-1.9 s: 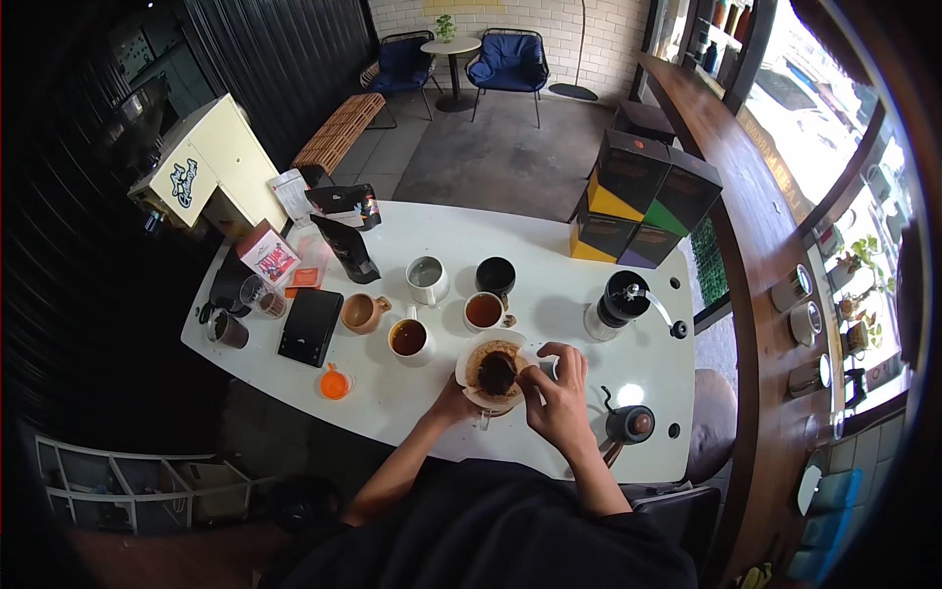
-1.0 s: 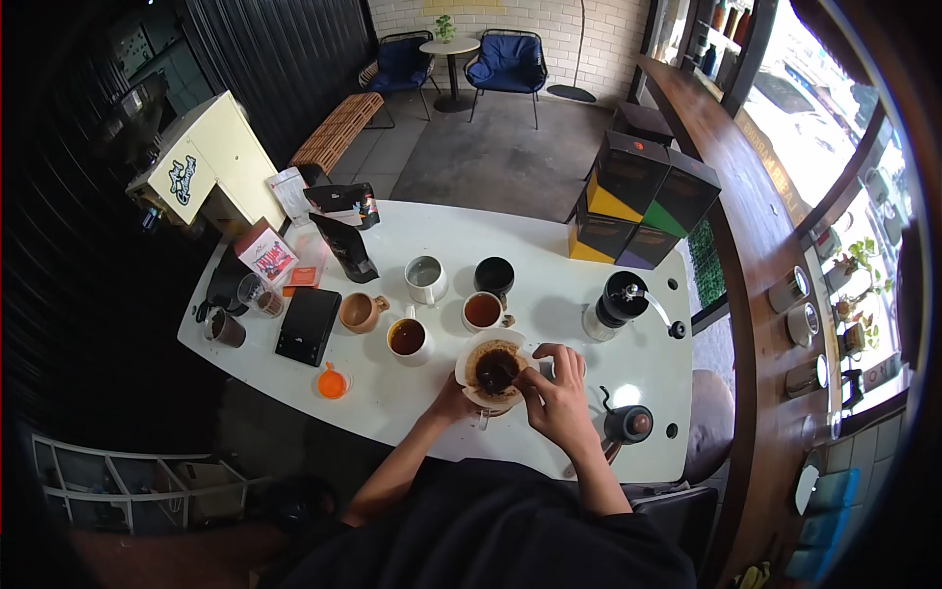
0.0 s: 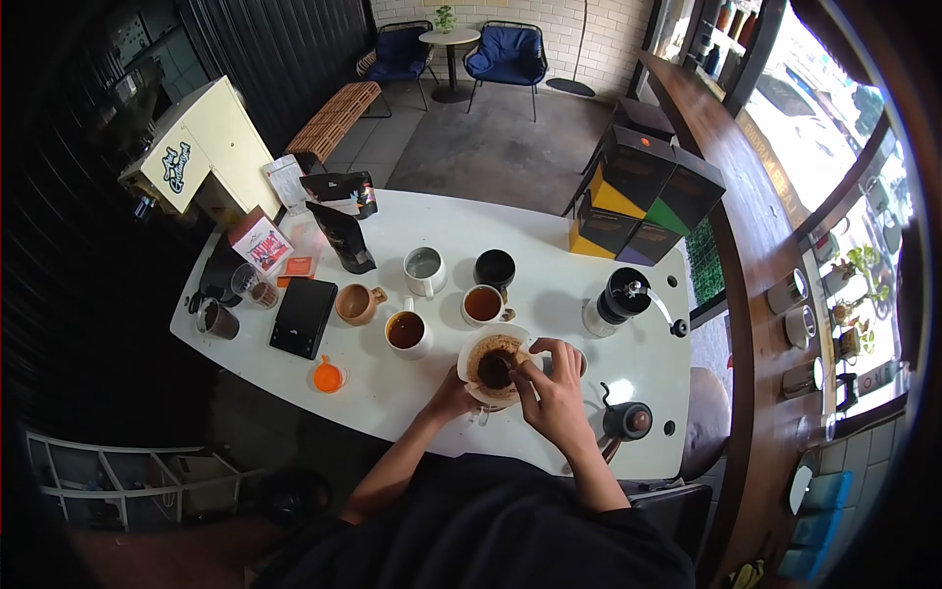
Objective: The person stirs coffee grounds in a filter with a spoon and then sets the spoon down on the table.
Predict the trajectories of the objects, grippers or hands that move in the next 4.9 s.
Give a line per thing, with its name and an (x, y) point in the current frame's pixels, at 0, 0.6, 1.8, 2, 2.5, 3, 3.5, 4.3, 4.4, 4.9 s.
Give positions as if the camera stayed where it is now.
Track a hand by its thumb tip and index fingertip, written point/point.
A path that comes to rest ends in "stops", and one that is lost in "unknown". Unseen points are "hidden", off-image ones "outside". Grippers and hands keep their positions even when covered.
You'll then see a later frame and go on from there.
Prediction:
left hand: (503, 406)/(498, 356) (501, 404)/(496, 355) (502, 399)/(497, 353) (502, 395)/(497, 354) (498, 388)/(498, 354) (503, 393)/(497, 355) (507, 401)/(503, 359) stops
right hand: (514, 380)/(519, 369) (514, 381)/(518, 374) (525, 379)/(532, 375) (522, 382)/(529, 374) (527, 396)/(533, 389) (524, 398)/(526, 388) (516, 400)/(519, 391) (509, 385)/(515, 376) (512, 382)/(519, 375) (516, 389)/(524, 384)

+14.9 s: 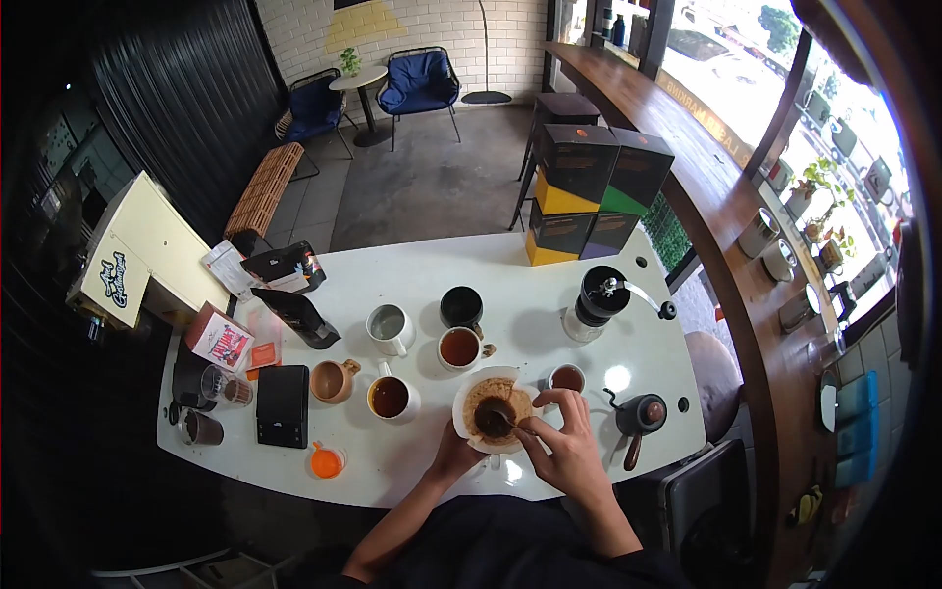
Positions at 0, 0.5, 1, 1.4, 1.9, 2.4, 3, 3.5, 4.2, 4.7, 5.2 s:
right hand: (520, 434)/(524, 427) (520, 431)/(526, 422) (524, 424)/(529, 415) (523, 425)/(527, 416) (519, 431)/(523, 421) (517, 431)/(522, 421) (520, 435)/(524, 426) (518, 431)/(522, 422) (525, 415)/(529, 410) (535, 419)/(541, 415) (528, 428)/(532, 420)

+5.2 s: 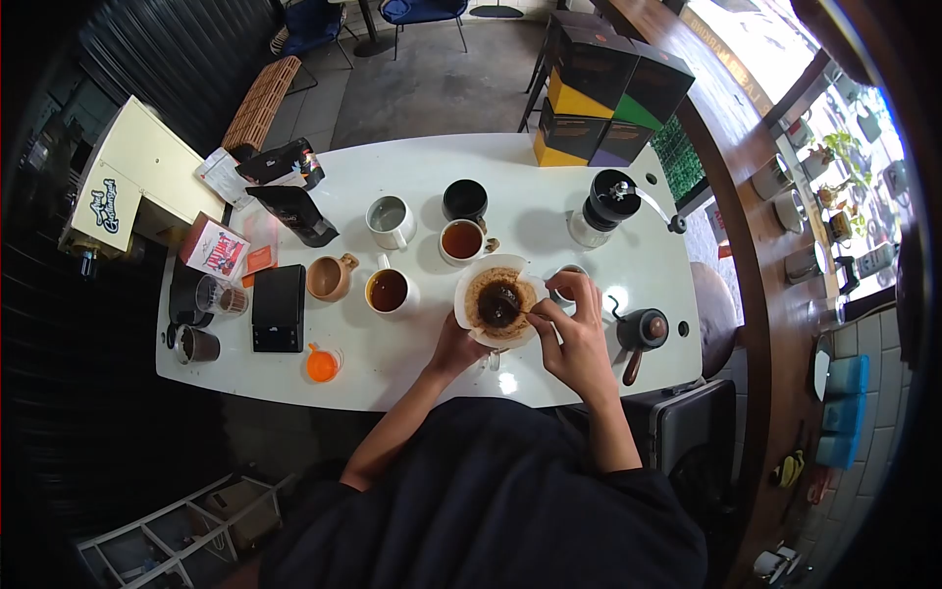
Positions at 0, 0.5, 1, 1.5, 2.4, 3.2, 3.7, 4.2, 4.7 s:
small metal spoon: (518, 309) (516, 312) (512, 318) (520, 311) (518, 317) (520, 316) (510, 320) (504, 324) (511, 312)
right hand: (534, 322)/(538, 314) (525, 319)/(529, 314) (528, 330)/(533, 322) (527, 322)/(536, 314) (529, 335)/(538, 328) (524, 325)/(532, 317) (521, 339)/(527, 329) (520, 352)/(521, 340) (519, 323)/(526, 313)

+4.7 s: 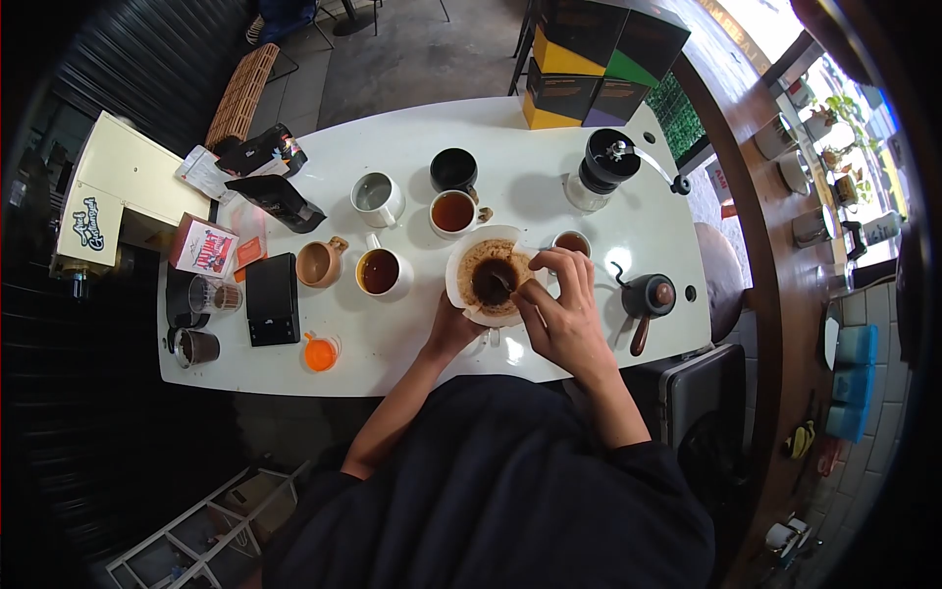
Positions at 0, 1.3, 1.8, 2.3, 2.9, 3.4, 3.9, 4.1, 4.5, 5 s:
right hand: (516, 299)/(523, 288) (519, 323)/(522, 313) (522, 298)/(531, 288) (516, 309)/(521, 298) (521, 313)/(527, 304) (524, 299)/(534, 293) (519, 305)/(526, 298) (525, 307)/(535, 301) (524, 299)/(532, 292) (514, 309)/(520, 299)

